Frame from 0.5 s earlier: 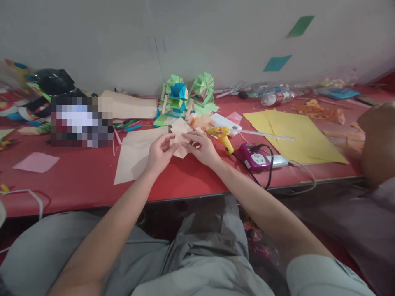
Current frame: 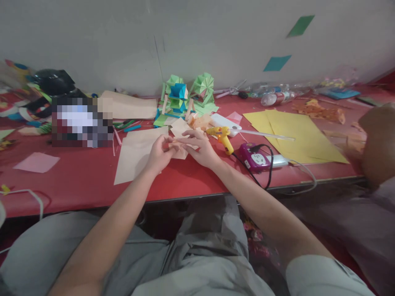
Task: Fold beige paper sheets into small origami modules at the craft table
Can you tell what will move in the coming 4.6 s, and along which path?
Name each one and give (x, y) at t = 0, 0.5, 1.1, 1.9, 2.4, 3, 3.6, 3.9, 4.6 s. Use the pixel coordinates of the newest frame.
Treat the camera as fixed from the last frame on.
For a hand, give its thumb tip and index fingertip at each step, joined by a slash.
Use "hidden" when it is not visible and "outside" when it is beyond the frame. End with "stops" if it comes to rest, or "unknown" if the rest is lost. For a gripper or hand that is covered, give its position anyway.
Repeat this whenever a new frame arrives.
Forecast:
left hand: (180, 146)/(174, 142) (181, 144)/(178, 144) (181, 144)/(178, 144) (179, 146)/(179, 141) (182, 146)/(179, 144) (181, 143)/(173, 140) (181, 145)/(176, 140) (182, 146)/(174, 139) (180, 155)/(182, 156)
right hand: (183, 144)/(175, 141) (183, 143)/(185, 146) (182, 145)/(184, 146) (185, 144)/(182, 143) (184, 143)/(184, 141) (182, 145)/(185, 137) (181, 145)/(190, 150) (182, 144)/(186, 147) (185, 156)/(186, 157)

